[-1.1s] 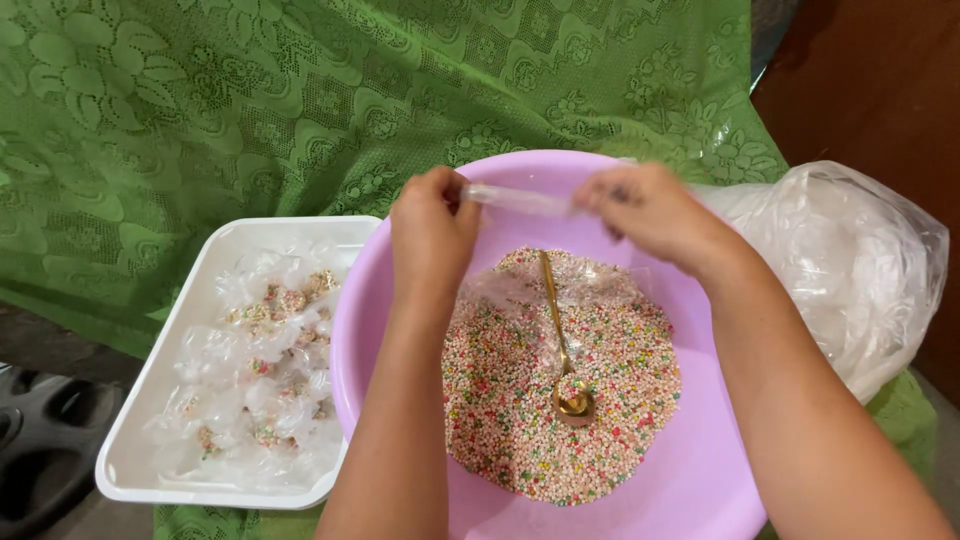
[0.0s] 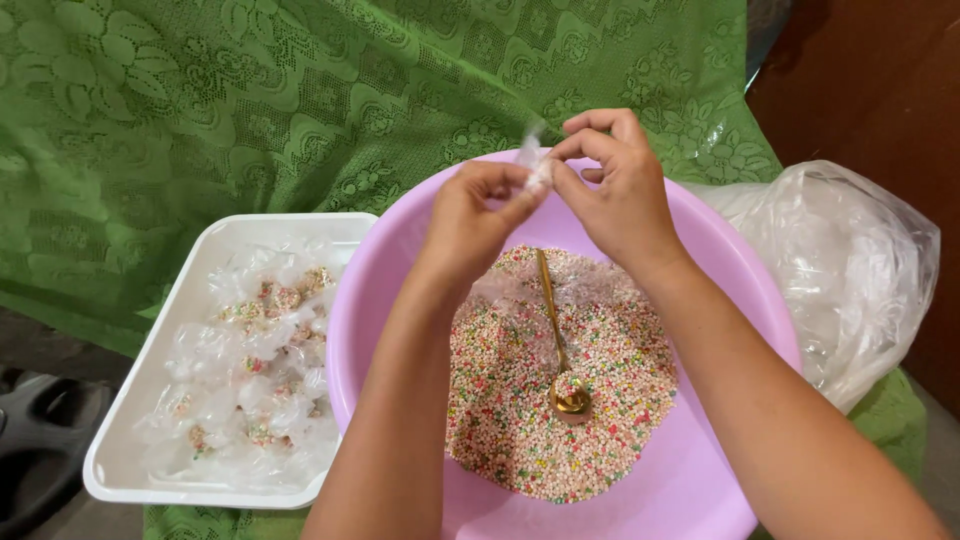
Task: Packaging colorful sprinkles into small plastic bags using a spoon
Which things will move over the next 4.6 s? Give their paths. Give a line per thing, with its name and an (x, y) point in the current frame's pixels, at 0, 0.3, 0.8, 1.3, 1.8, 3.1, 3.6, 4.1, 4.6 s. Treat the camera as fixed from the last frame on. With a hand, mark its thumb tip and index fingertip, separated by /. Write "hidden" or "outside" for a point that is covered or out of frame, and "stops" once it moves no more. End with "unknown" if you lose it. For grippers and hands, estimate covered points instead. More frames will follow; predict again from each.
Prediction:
gold spoon: (559, 339) (559, 339) (559, 339) (559, 339) (559, 339) (559, 339) (546, 298) (506, 300) (606, 193)
small knotted bag of sprinkles: (534, 170) (530, 209) hidden hidden hidden hidden hidden hidden hidden
narrow clear plastic bag: hidden hidden (551, 279) (533, 247) (480, 178) (470, 220) (459, 246) (470, 252) (471, 269)
left hand: (547, 191)/(539, 182) (520, 174)/(528, 190) (287, 270)/(251, 273) (558, 232)/(542, 227) (493, 138)/(486, 146) (485, 185)/(496, 179) (482, 173)/(480, 183) (482, 165)/(489, 199) (487, 187)/(491, 220)
right hand: (553, 171)/(550, 166) (533, 198)/(531, 192) (588, 284)/(569, 274) (554, 188)/(548, 168) (524, 222)/(522, 211) (507, 289)/(504, 277) (538, 213)/(542, 230) (515, 237)/(516, 260) (663, 115)/(644, 137)

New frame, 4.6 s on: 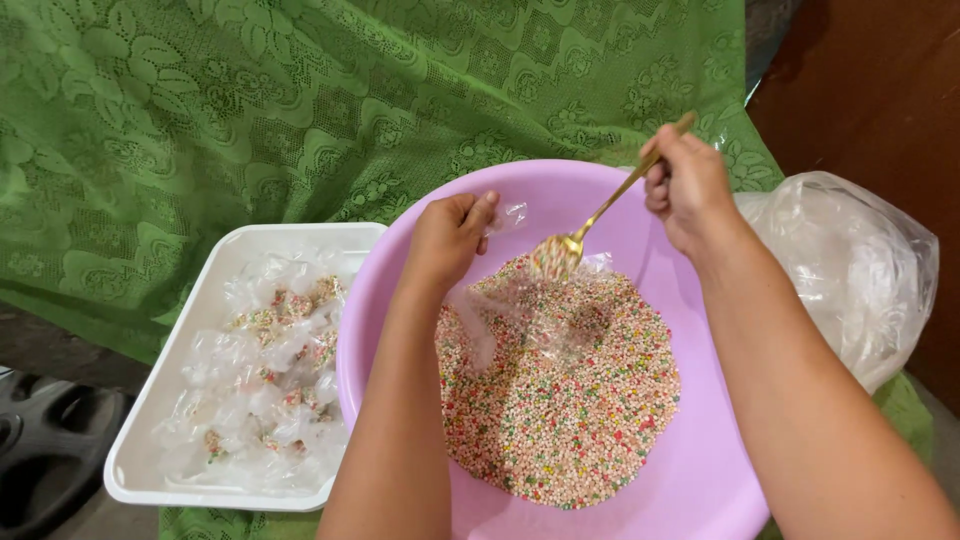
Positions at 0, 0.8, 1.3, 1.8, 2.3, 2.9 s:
gold spoon: (606, 206) (644, 159) (662, 134) (620, 170) (517, 295) (654, 146)
narrow clear plastic bag: (477, 278) (486, 293) (501, 286) (494, 243) (476, 242) (482, 275)
left hand: (492, 198)/(496, 230) (524, 255)/(528, 238) (532, 266)/(539, 233) (513, 205)/(514, 175) (475, 164)/(497, 163) (498, 181)/(529, 224)
right hand: (663, 128)/(645, 149) (726, 94)/(701, 118) (752, 75)/(716, 99) (682, 103)/(661, 128) (527, 233)/(527, 256) (726, 102)/(719, 115)

